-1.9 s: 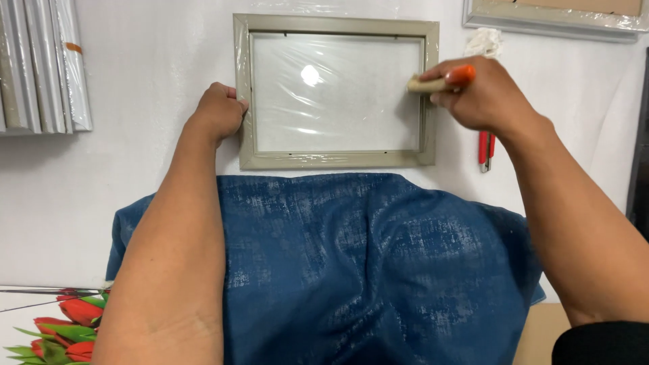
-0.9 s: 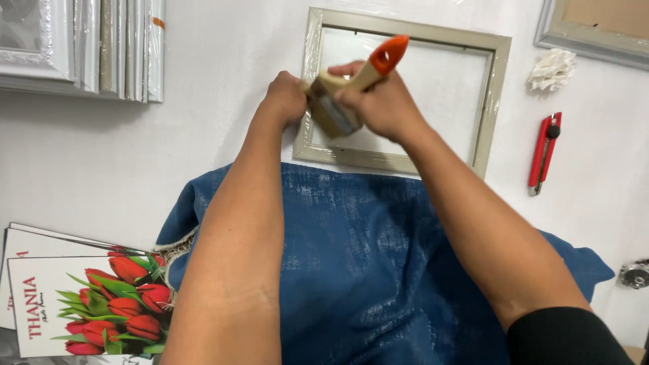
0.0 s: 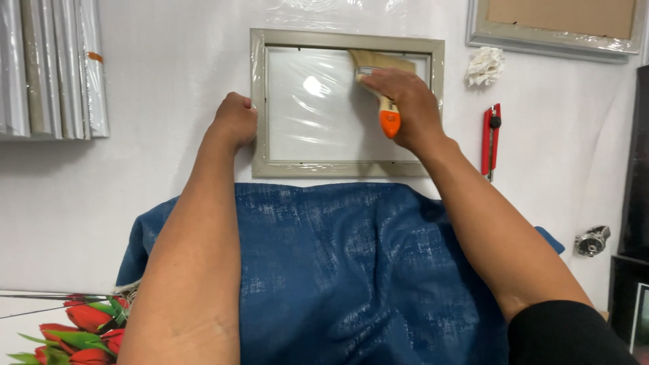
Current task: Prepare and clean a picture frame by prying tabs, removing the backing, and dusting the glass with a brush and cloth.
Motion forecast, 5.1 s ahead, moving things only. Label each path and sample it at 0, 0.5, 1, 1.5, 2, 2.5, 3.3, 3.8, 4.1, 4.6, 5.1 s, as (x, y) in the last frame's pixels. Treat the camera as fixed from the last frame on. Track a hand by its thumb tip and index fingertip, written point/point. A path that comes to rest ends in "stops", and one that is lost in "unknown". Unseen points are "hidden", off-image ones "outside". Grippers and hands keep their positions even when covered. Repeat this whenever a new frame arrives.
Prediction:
wide paintbrush with orange-tipped handle: (385, 89) (439, 100) (449, 142) (412, 126) (341, 104) (422, 106) (390, 65) (532, 138) (537, 135) stops
crumpled white cloth: (484, 67) (484, 67) (484, 67) (484, 67) (484, 67) (484, 67) (484, 67) (484, 67) (490, 55) (402, 81) (404, 84)
left hand: (248, 114)/(252, 111) (251, 119)/(253, 114) (250, 117)/(251, 116) (249, 117)/(251, 114) (252, 105)/(251, 110) (255, 109)/(249, 115) (271, 121)/(257, 111) (273, 117)/(258, 111) stops
right hand: (397, 115)/(364, 82) (433, 118)/(427, 92) (444, 155)/(434, 141) (404, 144)/(399, 123) (331, 110)/(334, 102) (428, 80)/(428, 79) (407, 59)/(410, 54) (547, 99)/(560, 87) (487, 67)/(486, 56) (407, 97)/(405, 90) (410, 90)/(412, 84)

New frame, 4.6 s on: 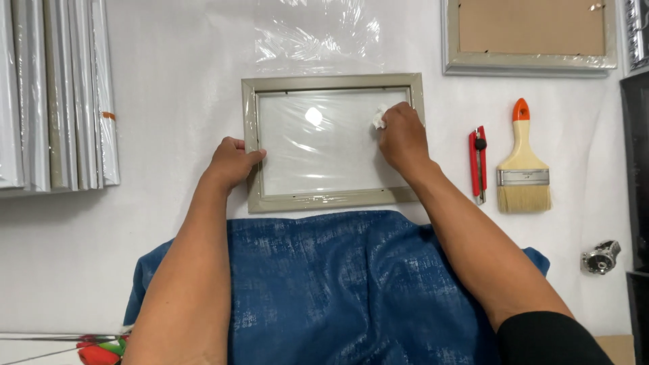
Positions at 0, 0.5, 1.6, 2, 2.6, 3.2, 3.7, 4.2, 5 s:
crumpled white cloth: (381, 119) (381, 122) (378, 112) (351, 100) (252, 100) (259, 128) (261, 176) (291, 186) (397, 179)
left hand: (264, 155)/(248, 150) (263, 156)/(248, 150) (262, 153)/(248, 149) (251, 151)/(249, 147) (239, 150)/(241, 144) (241, 151)/(242, 143) (240, 151)/(243, 144) (241, 152)/(243, 145) (246, 148)/(244, 146)
right hand: (388, 132)/(385, 126) (388, 126)/(389, 121) (381, 118)/(385, 107) (353, 106)/(358, 95) (253, 107)/(258, 95) (264, 139)/(268, 130) (264, 179)/(265, 170) (301, 189)/(296, 182) (408, 183)/(403, 174)

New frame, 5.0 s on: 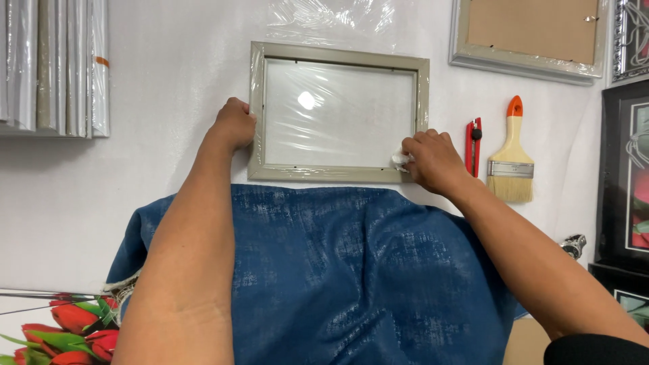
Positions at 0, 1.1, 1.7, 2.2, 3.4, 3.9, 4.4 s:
crumpled white cloth: (402, 160) (391, 78) (378, 159) (364, 97) (331, 125) (327, 84) (315, 160)
right hand: (411, 165)/(408, 155) (397, 82)/(400, 74) (387, 166)/(386, 158) (372, 100)/(374, 92) (345, 126)/(341, 123) (341, 90)/(339, 84) (327, 160)/(325, 157)

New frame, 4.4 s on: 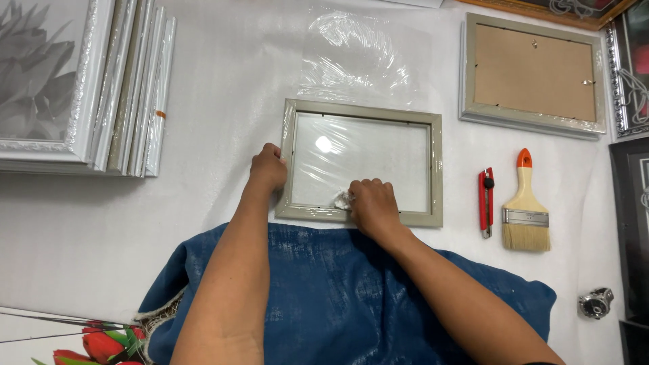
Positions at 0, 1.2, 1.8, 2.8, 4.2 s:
crumpled white cloth: (344, 201) (328, 181) (322, 140) (298, 139) (362, 188)
right hand: (355, 201)/(353, 198) (339, 185)/(338, 177) (331, 147)/(333, 139) (313, 141)/(303, 133) (366, 194)/(373, 184)

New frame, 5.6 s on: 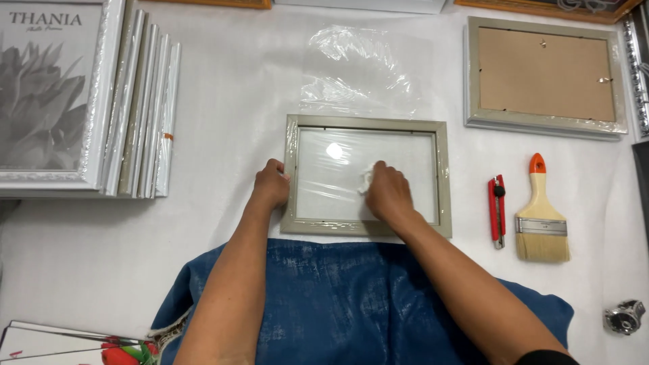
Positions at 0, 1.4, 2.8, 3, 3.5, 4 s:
crumpled white cloth: (365, 181) (301, 167) (311, 152) (374, 149) (370, 145) (293, 146)
right hand: (371, 190)/(375, 178) (314, 169)/(312, 160) (320, 157)/(317, 146) (381, 156)/(378, 143) (377, 154)/(378, 142) (298, 155)/(295, 144)

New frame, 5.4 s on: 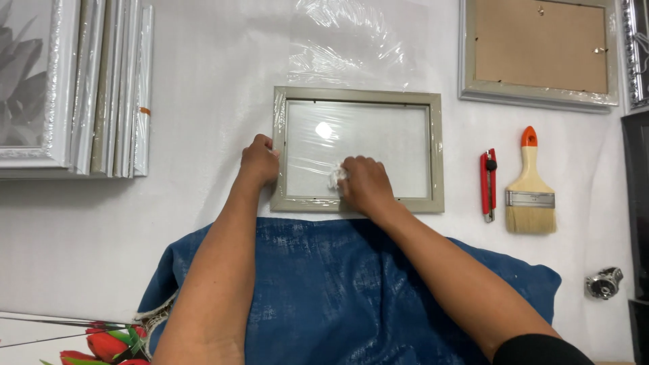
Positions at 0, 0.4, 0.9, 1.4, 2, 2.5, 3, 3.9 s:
crumpled white cloth: (336, 177) (353, 134) (372, 167) (387, 125) (407, 190) (414, 113) (417, 190) (313, 174)
right hand: (343, 183)/(344, 170) (361, 138)/(360, 126) (381, 173)/(380, 162) (394, 130)/(393, 119) (416, 200)/(415, 187) (424, 119)/(429, 107) (425, 200)/(429, 185) (323, 174)/(322, 166)

